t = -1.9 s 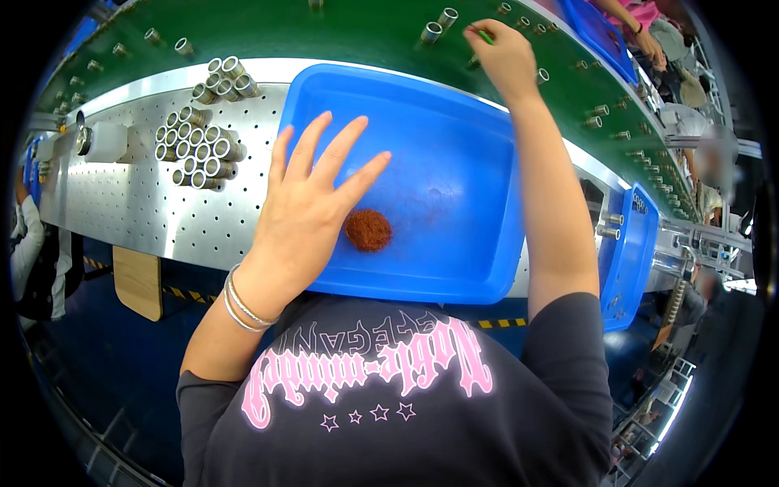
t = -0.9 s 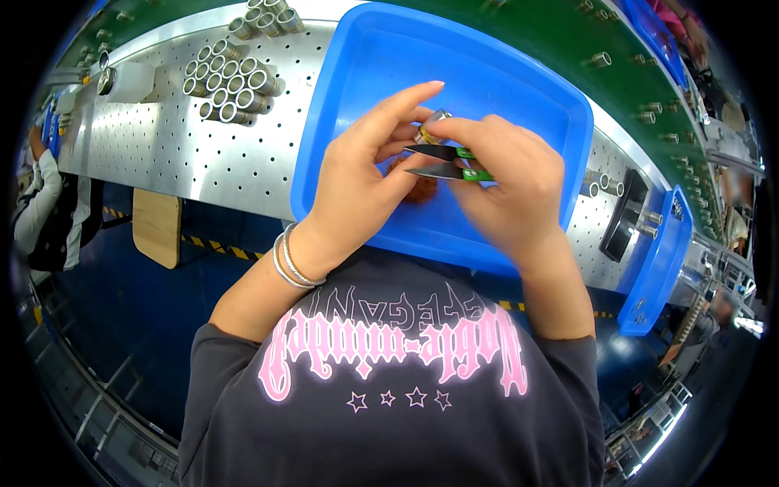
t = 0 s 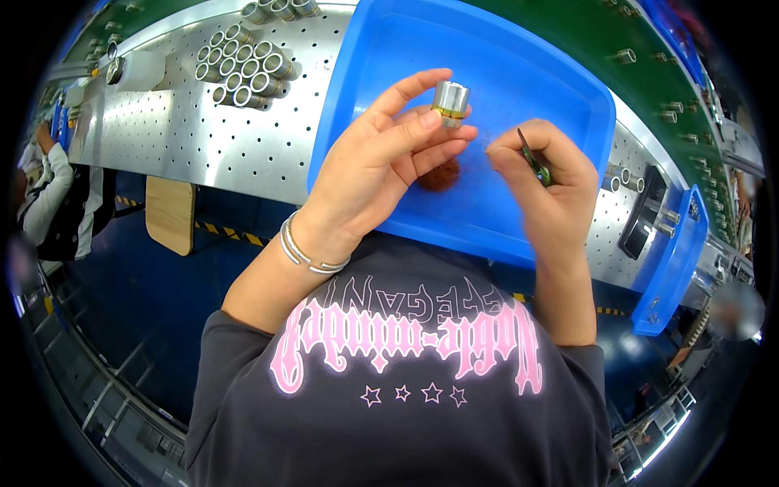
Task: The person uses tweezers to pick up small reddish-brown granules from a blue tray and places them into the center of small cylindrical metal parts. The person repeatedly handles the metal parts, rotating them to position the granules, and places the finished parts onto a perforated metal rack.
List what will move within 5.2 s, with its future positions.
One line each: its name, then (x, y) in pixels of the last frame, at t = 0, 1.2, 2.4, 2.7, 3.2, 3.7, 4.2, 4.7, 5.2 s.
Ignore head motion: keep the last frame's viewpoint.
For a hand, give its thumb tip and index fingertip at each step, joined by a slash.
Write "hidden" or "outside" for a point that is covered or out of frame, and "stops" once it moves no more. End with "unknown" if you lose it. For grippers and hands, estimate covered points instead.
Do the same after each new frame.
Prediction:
green-handled snips: (534, 159) (566, 85) (609, 89) (491, 125) (491, 133) (493, 129) (504, 130) (506, 128) (536, 132)
metal cylinder with yellow band: (450, 103) (473, 142) (450, 118) (423, 94) (430, 102) (431, 104) (447, 114) (441, 116) (450, 127)
left hand: (432, 111)/(442, 77) (464, 160)/(468, 105) (445, 134)/(450, 91) (418, 106)/(418, 70) (429, 121)/(423, 76) (425, 117)/(427, 78) (431, 118)/(439, 87) (444, 136)/(446, 91) (447, 143)/(459, 101)
right hand: (489, 156)/(499, 151) (530, 86)/(513, 91) (616, 84)/(577, 37) (471, 129)/(473, 104) (471, 133)/(474, 118) (469, 134)/(474, 122) (478, 127)/(486, 112) (476, 124)/(484, 109) (501, 128)/(512, 106)

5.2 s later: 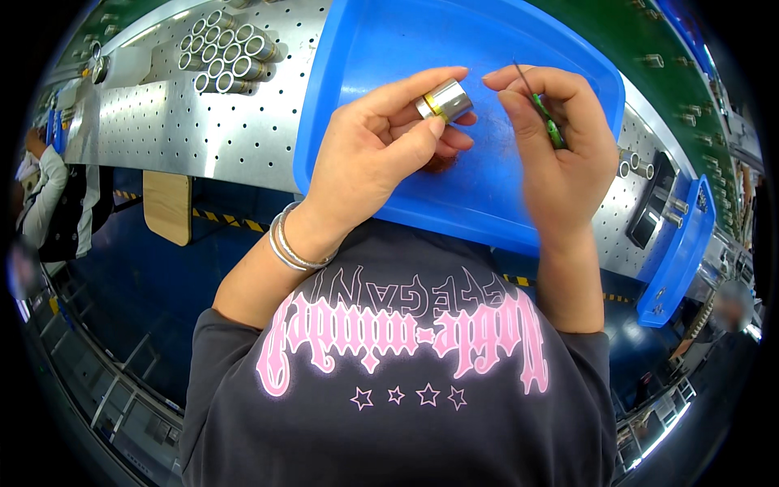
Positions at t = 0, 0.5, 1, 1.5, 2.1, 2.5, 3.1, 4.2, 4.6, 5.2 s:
green-handled snips: (540, 110) (497, 116) (503, 120) (553, 31) outside outside (519, 123) (538, 121) (551, 145) (553, 147)
metal cylinder with yellow band: (444, 103) (427, 81) (434, 86) (499, 24) outside outside outside outside hidden hidden
metal cylinder with yellow band: outside outside outside outside outside (288, 2) (423, 100) (418, 93) (423, 93) (427, 90)
left hand: (441, 121)/(455, 76) (439, 106)/(429, 52) (444, 114)/(436, 52) (433, 123)/(430, 47) (366, 82)/(377, 73) (288, 84)/(308, 59) (421, 123)/(391, 23) (405, 108)/(408, 57) (401, 99)/(417, 63) (415, 102)/(424, 62)
right hand: (501, 104)/(512, 81) (476, 117)/(482, 100) (480, 116)/(482, 105) (514, 21)/(509, 23) outside outside (463, 118)/(468, 91) (478, 130)/(477, 123) (484, 152)/(481, 144) (495, 143)/(495, 130)

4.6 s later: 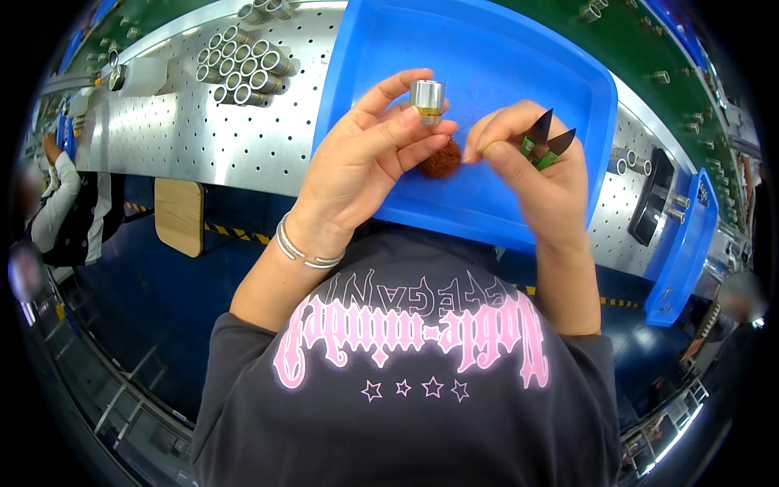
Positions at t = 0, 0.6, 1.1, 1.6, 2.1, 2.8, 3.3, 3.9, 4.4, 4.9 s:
green-handled snips: (544, 141) (547, 144) (531, 109) (542, 119) (539, 110) (539, 111) (591, 47) (637, 55) (619, 49) (482, 106)
metal cylinder with yellow band: (427, 101) (431, 99) (460, 134) (456, 130) (453, 130) (441, 114) (434, 114) (429, 103) (429, 111) (413, 92)
left hand: (408, 107)/(421, 74) (421, 110)/(427, 74) (444, 140)/(453, 99) (433, 133)/(460, 101) (448, 151)/(449, 86) (440, 134)/(434, 77) (420, 121)/(429, 76) (413, 112)/(424, 74) (424, 128)/(427, 82) (409, 106)/(406, 65)
right hand: (484, 151)/(482, 144) (494, 143)/(494, 132) (482, 127)/(478, 115) (494, 123)/(494, 106) (483, 130)/(482, 116) (480, 87)/(489, 77) (552, 34)/(556, 44) (593, 36)/(580, 40) (569, 27)/(555, 29) (462, 116)/(465, 89)

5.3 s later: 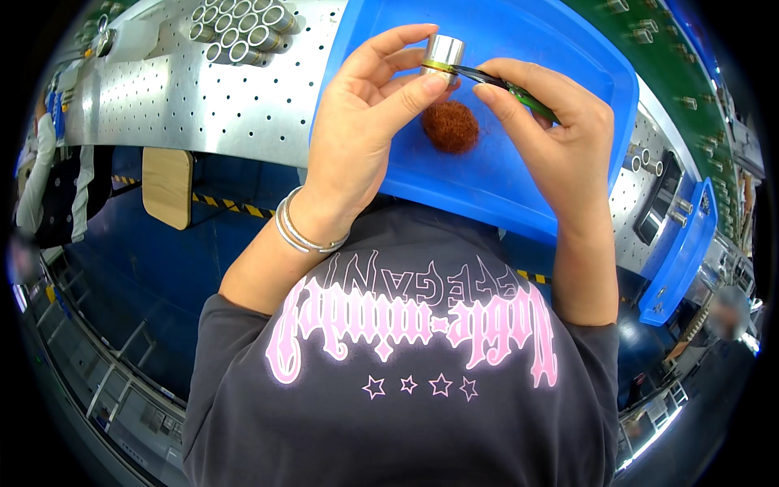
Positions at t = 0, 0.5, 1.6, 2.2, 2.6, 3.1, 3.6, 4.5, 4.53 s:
green-handled snips: (509, 90) (516, 91) (533, 81) (548, 90) (544, 70) (536, 96) (535, 80) (512, 99) (512, 100)
metal cylinder with yellow band: (442, 58) (444, 62) (451, 71) (465, 79) (462, 74) (452, 65) (470, 89) (450, 65) (450, 65)
left hand: (441, 80)/(431, 30) (437, 76)/(433, 31) (442, 83)/(451, 40) (457, 95)/(469, 55) (453, 85)/(462, 48) (448, 83)/(454, 35) (460, 111)/(469, 63) (454, 88)/(444, 36) (455, 89)/(444, 37)
right hand: (485, 91)/(492, 75) (484, 90)/(494, 74) (490, 77)/(496, 69) (513, 80)/(511, 71) (519, 66)/(515, 41) (491, 88)/(502, 61) (496, 77)/(496, 67) (491, 99)/(498, 87) (491, 99)/(497, 87)

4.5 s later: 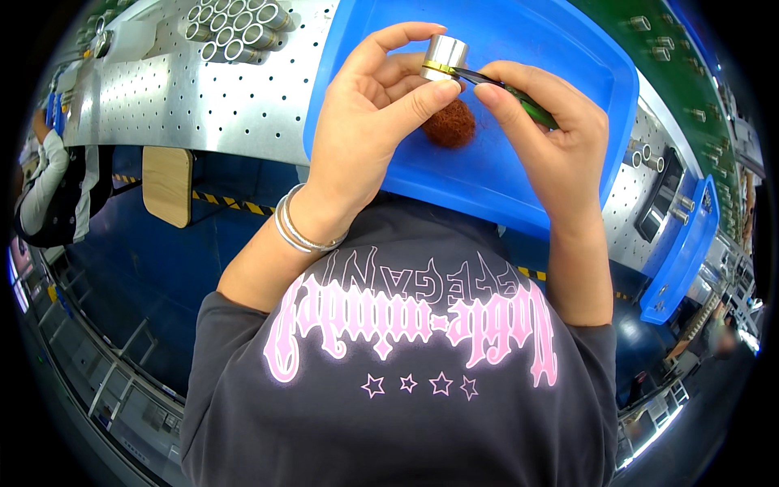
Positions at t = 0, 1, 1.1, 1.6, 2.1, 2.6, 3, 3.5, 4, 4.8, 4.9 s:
green-handled snips: (506, 93) (542, 95) (534, 102) outside outside (579, 94) (527, 187) (610, 199) (600, 161) (591, 138) (591, 146)
metal cylinder with yellow band: (443, 58) (453, 62) (465, 81) outside outside stops
metal cylinder with yellow band: hidden hidden hidden outside outside (505, 86) (513, 113) (529, 136) (491, 113) (482, 75) (481, 71)
left hand: (448, 83)/(437, 31) (459, 97)/(449, 37) (465, 113)/(462, 51) (461, 123)/(473, 116) (405, 68)/(424, 50) (510, 114)/(514, 55) (510, 166)/(535, 107) (548, 182)/(549, 124) (495, 141)/(500, 89) (488, 82)/(487, 44) (488, 82)/(484, 40)
right hand: (485, 92)/(491, 80) (491, 86)/(496, 72) (489, 92)/(492, 76) outside outside (553, 95)/(539, 82) (535, 176)/(543, 163) (581, 179)/(576, 175) (551, 139)/(552, 142) (542, 121)/(542, 112) (540, 126)/(542, 115)

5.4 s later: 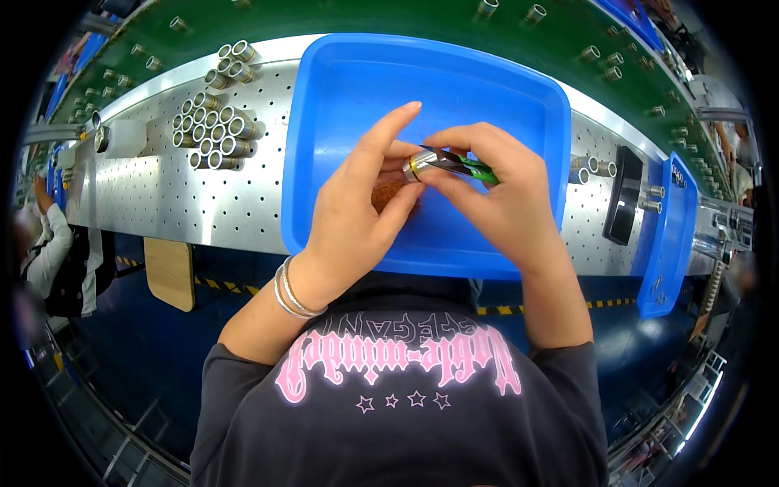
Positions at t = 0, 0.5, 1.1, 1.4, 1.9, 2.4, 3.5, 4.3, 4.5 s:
green-handled snips: (463, 164) (549, 131) (553, 111) (544, 87) (620, 115) (546, 85) (460, 167) (468, 158) (486, 151)
metal cylinder with yellow band: (420, 166) (418, 152) (427, 157) (441, 170) (424, 156) (418, 145) (408, 144) (414, 149) (416, 149)
left hand: (417, 185)/(410, 108) (403, 164)/(410, 125) (415, 171)/(420, 129) (432, 188)/(429, 130) (416, 174)/(419, 132) (408, 161)/(411, 124) (406, 167)/(397, 120) (399, 161)/(403, 123) (391, 155)/(404, 122)
right hand: (439, 171)/(444, 144) (503, 124)/(497, 123) (505, 115)/(485, 124) (506, 86)/(485, 94) (595, 103)/(570, 95) (575, 68)/(510, 39) (445, 168)/(450, 156) (446, 165)/(446, 145) (448, 155)/(451, 139)

